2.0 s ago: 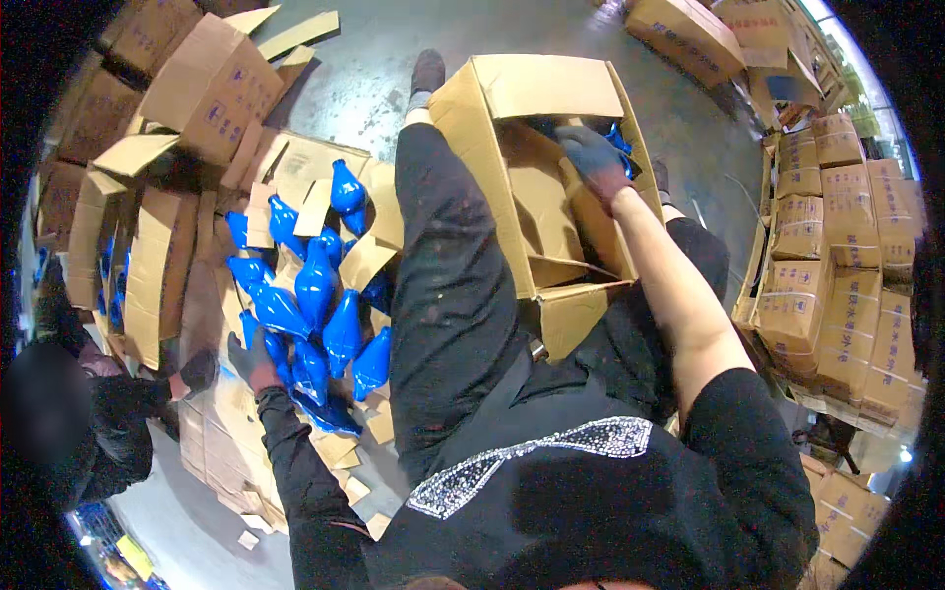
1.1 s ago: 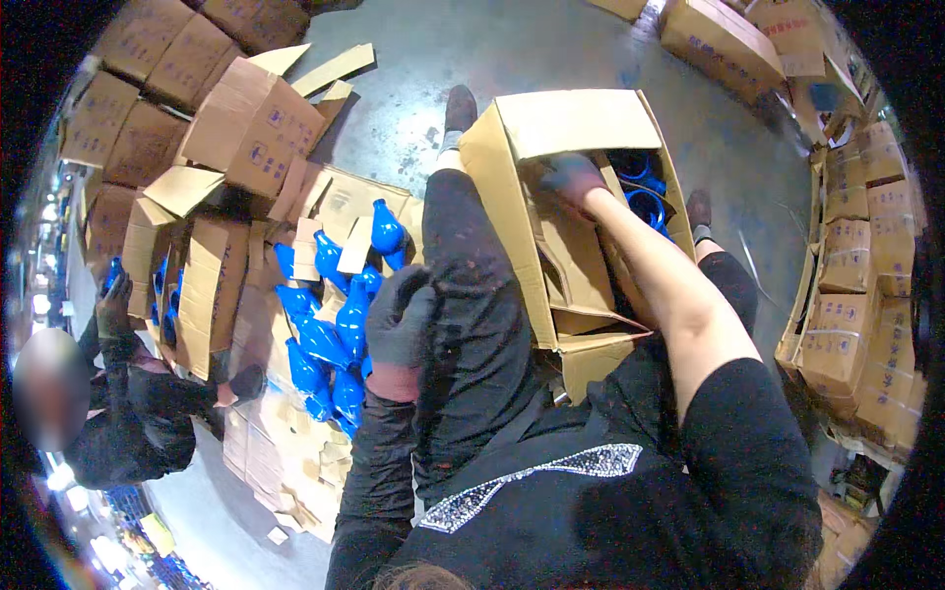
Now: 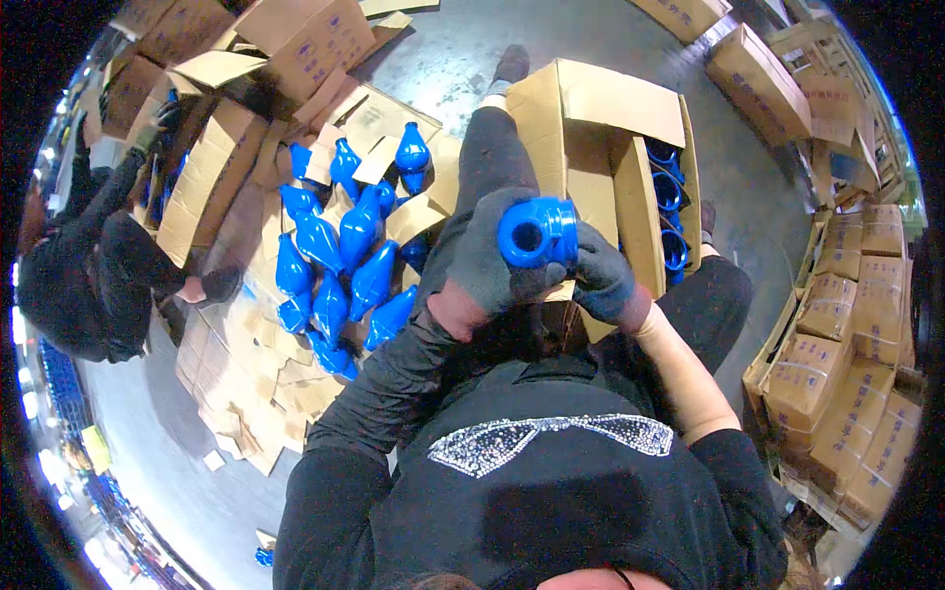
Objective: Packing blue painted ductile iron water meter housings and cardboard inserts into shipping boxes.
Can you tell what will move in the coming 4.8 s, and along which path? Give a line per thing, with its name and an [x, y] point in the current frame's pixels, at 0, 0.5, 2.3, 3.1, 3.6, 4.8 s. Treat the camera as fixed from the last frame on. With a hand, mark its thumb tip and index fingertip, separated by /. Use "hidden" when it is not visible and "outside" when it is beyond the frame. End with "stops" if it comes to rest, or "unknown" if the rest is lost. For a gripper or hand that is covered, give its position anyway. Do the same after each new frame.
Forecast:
blue water meter housing: [537, 235] [428, 213] [311, 380] [324, 374] [353, 362] [353, 362]
blue water meter housing: [667, 192] hidden [664, 209] [678, 194] [614, 222] [596, 234]
left hand: [559, 275]/[529, 197] [412, 200]/[445, 180] [294, 367]/[289, 366] [514, 178]/[514, 165] [601, 266]/[578, 197] [579, 266]/[573, 210]
right hand: [556, 296]/[544, 257] [609, 185]/[608, 172] [668, 217]/[670, 199] [678, 204]/[675, 206] [619, 266]/[601, 240] [618, 268]/[613, 248]

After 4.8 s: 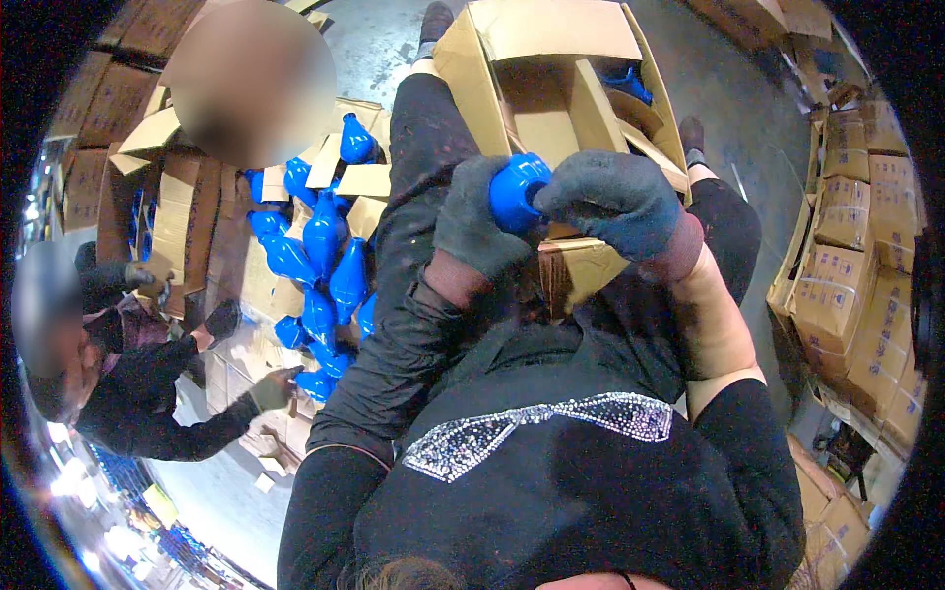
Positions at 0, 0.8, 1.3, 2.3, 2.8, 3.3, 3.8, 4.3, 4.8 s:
blue water meter housing: [520, 193] [519, 192] [505, 180] [183, 424] [282, 420] [302, 384] [302, 384] [302, 384] hidden
blue water meter housing: hidden hidden hidden hidden hidden hidden [671, 189] [581, 222] [568, 234]
left hand: [535, 224]/[507, 165] [538, 222]/[508, 166] [528, 211]/[502, 165] [265, 363]/[274, 341] [341, 402]/[314, 390] [286, 333]/[284, 326] [404, 191]/[407, 163] [604, 272]/[562, 187] [595, 285]/[552, 192]
right hand: [566, 223]/[552, 202] [549, 204]/[538, 180] [588, 163]/[565, 141] [651, 178]/[641, 163] [656, 180]/[643, 165] [658, 176]/[659, 169] [697, 189]/[693, 175] [598, 207]/[606, 190] [567, 249]/[593, 204]

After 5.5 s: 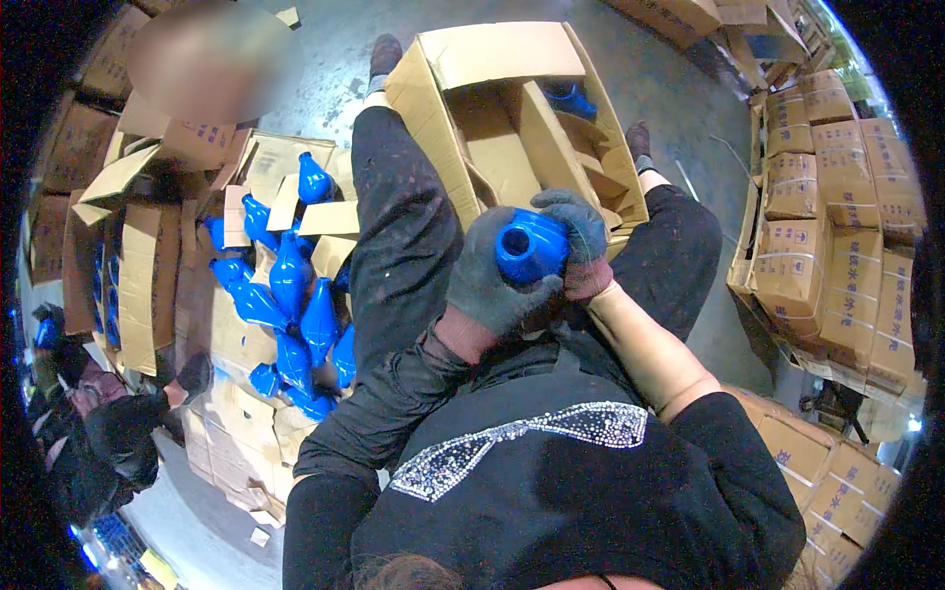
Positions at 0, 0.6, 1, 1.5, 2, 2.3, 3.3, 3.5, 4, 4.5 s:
blue water meter housing: [530, 248] [478, 245] [484, 243] [393, 268] [266, 398] [257, 356] [249, 342] stops
blue water meter housing: [570, 102] [570, 102] [572, 106] [574, 111] [617, 123] [600, 130] [439, 298] [441, 298] [445, 300] [321, 315]
left hand: [548, 282]/[512, 216] [437, 217]/[468, 211] [442, 212]/[476, 205] [331, 249]/[373, 225] [244, 407]/[246, 396] [245, 345]/[236, 352] [484, 359]/[418, 261] [482, 345]/[414, 262] [479, 340]/[418, 264] [312, 291]/[352, 252]
right hand: [527, 263]/[549, 217] [540, 195]/[521, 191] [555, 101]/[553, 91] [564, 120]/[563, 119] [625, 103]/[599, 113] [618, 107]/[599, 113] [483, 337]/[465, 316] [482, 345]/[460, 320] [484, 345]/[462, 317] [408, 296]/[383, 263]

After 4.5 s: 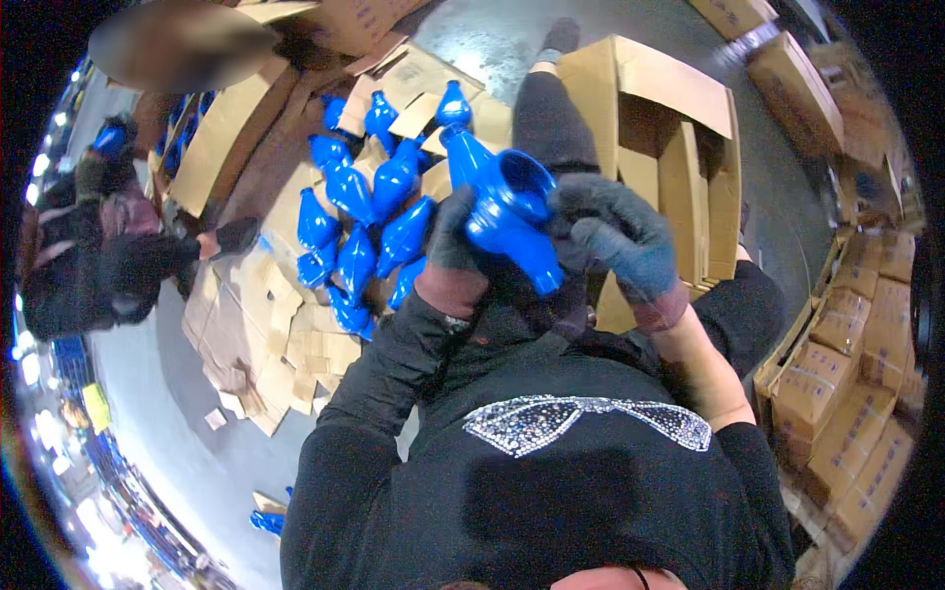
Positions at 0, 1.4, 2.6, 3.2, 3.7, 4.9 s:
blue water meter housing: [503, 206] [329, 338] hidden hidden [329, 325] [329, 325]
blue water meter housing: hidden hidden hidden [699, 163] [667, 220] [630, 211]
left hand: [476, 187]/[518, 176] [301, 316]/[297, 318] [646, 145]/[634, 138] [650, 164]/[641, 153] [678, 262]/[667, 190] [644, 258]/[626, 186]
right hand: [577, 235]/[562, 197] [657, 166]/[649, 154] [706, 94]/[709, 86] [710, 156]/[709, 155] [693, 250]/[681, 234] [658, 245]/[649, 230]

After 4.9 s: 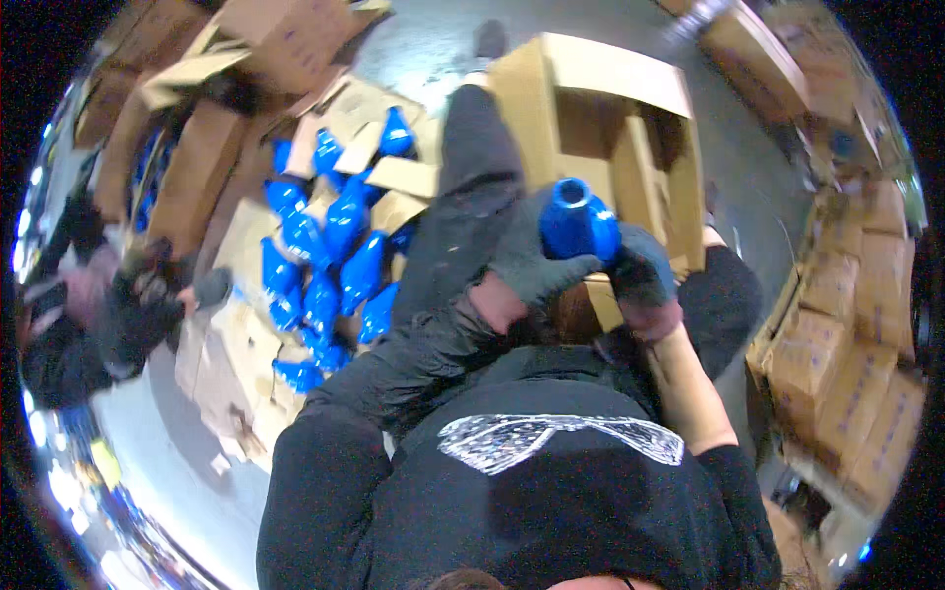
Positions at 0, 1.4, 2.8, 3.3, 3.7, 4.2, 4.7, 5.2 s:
blue water meter housing: [579, 224] [289, 338] hidden hidden hidden [281, 342] stops
long flat cardboard sheet: [586, 174] [586, 174] [553, 125] [596, 163] [515, 76] [481, 103] [276, 193] [288, 169]
bunch of creased cardboard inserts: hidden [669, 211] [669, 211] [669, 211] [669, 211] [669, 211] [648, 172] [648, 164]
left hand: [598, 273]/[572, 198] [268, 310]/[270, 314] [593, 200]/[577, 187] [586, 193]/[580, 184] [526, 181]/[532, 156] [516, 202]/[501, 170] [310, 206]/[324, 196] [375, 193]/[391, 183]
right hand: [613, 255]/[603, 240] [656, 191]/[646, 179] [574, 230]/[570, 226] [612, 314]/[602, 284] [678, 255]/[676, 250] [627, 198]/[625, 184] [646, 203]/[671, 183] [649, 191]/[654, 174]

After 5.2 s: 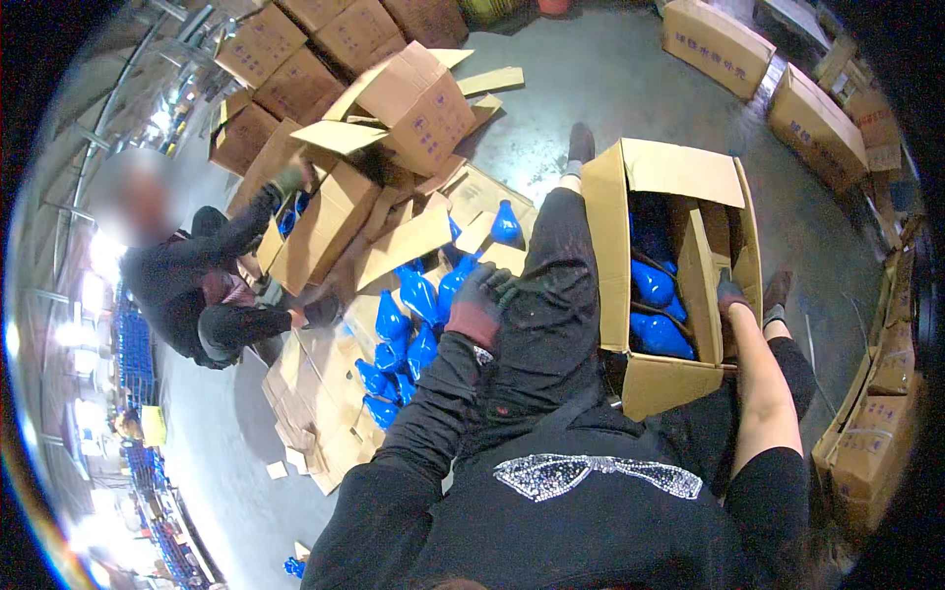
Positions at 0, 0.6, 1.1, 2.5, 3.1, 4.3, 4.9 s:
blue water meter housing: [661, 335] [661, 335] hidden [646, 337] [652, 339] [640, 382] [634, 383]
bunch of creased cardboard inserts: [718, 258] [727, 234] [642, 228] [389, 294] stops
left hand: [482, 269]/[496, 264] [539, 265]/[540, 254] [626, 277]/[630, 250] [630, 287]/[639, 282] [625, 288]/[630, 285] [650, 415]/[671, 360] [649, 407]/[668, 372]
right hand: [721, 285]/[727, 268] [728, 292]/[745, 269] [662, 295]/[675, 249] [684, 370]/[685, 358] [654, 355]/[664, 321] [665, 385]/[654, 353] [648, 389]/[641, 358]

